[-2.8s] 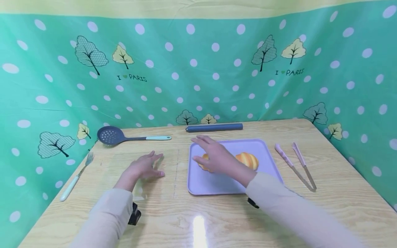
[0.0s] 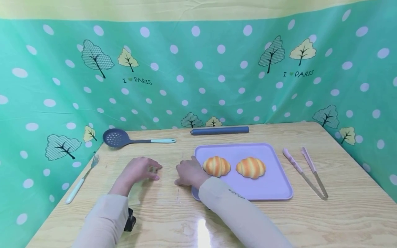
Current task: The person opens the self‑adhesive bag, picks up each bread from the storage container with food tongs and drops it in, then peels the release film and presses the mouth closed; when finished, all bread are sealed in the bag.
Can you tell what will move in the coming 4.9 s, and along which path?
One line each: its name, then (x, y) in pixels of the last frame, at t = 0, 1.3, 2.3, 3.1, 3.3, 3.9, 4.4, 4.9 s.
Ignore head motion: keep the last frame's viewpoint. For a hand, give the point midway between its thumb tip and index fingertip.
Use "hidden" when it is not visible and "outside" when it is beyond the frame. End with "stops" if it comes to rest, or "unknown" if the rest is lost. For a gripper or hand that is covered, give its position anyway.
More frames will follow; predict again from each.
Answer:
left hand: (157, 175) (152, 168) (148, 159) (150, 164) stops
right hand: (174, 179) (175, 180) (174, 177) (176, 167) (180, 163) (214, 146) (255, 142) (286, 146)

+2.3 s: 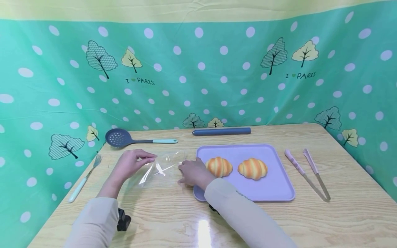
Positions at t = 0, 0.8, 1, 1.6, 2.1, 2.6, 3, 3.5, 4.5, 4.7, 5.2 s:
pink-tipped metal food tongs: (310, 175) (310, 175) (310, 175) (310, 175) (310, 175) (310, 175) (310, 175) (311, 174) (314, 157) (312, 154) (300, 152)
right hand: (176, 177) (178, 167) (182, 163) (216, 147) (257, 142) (288, 147) (305, 156) (310, 170) (313, 159) (310, 155) (295, 152)

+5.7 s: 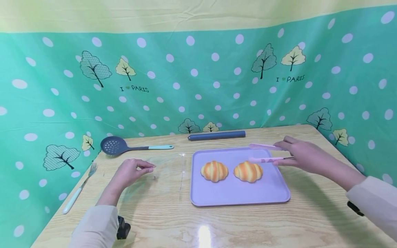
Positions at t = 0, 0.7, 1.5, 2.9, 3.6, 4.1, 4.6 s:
pink-tipped metal food tongs: (281, 154) (276, 163) (273, 164) (249, 154) (206, 157) (193, 160) (181, 162)
striped croissant bread: (248, 172) (248, 172) (248, 172) (220, 157) (186, 162) (174, 167) (164, 171)
right hand: (273, 157) (269, 167) (267, 169) (241, 156) (201, 159) (187, 164) (176, 166)

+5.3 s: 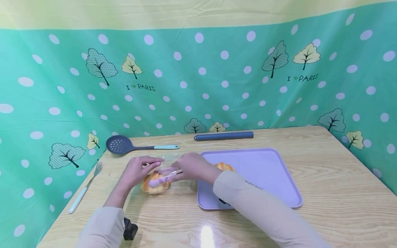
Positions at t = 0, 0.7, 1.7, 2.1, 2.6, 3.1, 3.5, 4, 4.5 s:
pink-tipped metal food tongs: (174, 172) (185, 169) (219, 157) (239, 158) (248, 165) (252, 168) (252, 169) stops
left hand: (158, 164) (158, 168) (156, 172) (157, 175) (154, 177) (152, 177) (154, 174) stops
right hand: (167, 176) (178, 173) (213, 161) (232, 161) (240, 168) (244, 170) (244, 172) stops

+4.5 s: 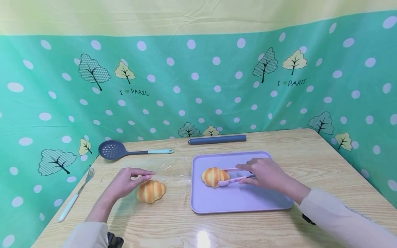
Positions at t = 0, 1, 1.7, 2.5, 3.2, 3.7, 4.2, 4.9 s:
pink-tipped metal food tongs: (245, 174) (219, 169) (199, 169) (190, 168) (186, 172) (182, 169) (181, 171) (193, 170)
striped croissant bread: (215, 177) (191, 173) (173, 174) (165, 171) (164, 174) (162, 171) (161, 172) (163, 174)
left hand: (149, 178) (149, 176) (148, 174) (147, 170) (149, 169) stops
right hand: (237, 176) (212, 172) (191, 172) (181, 171) (179, 175) (177, 173) (177, 176) (186, 173)

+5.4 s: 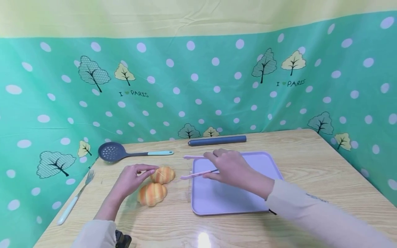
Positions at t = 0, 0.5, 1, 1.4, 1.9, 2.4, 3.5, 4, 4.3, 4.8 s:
pink-tipped metal food tongs: (209, 165) (237, 157) (274, 150) (307, 152) (325, 167) (326, 180) (317, 168) stops
right hand: (201, 168) (227, 159) (259, 155) (283, 157) (302, 170) (304, 178) (301, 166) (269, 165) (241, 173) (202, 183)

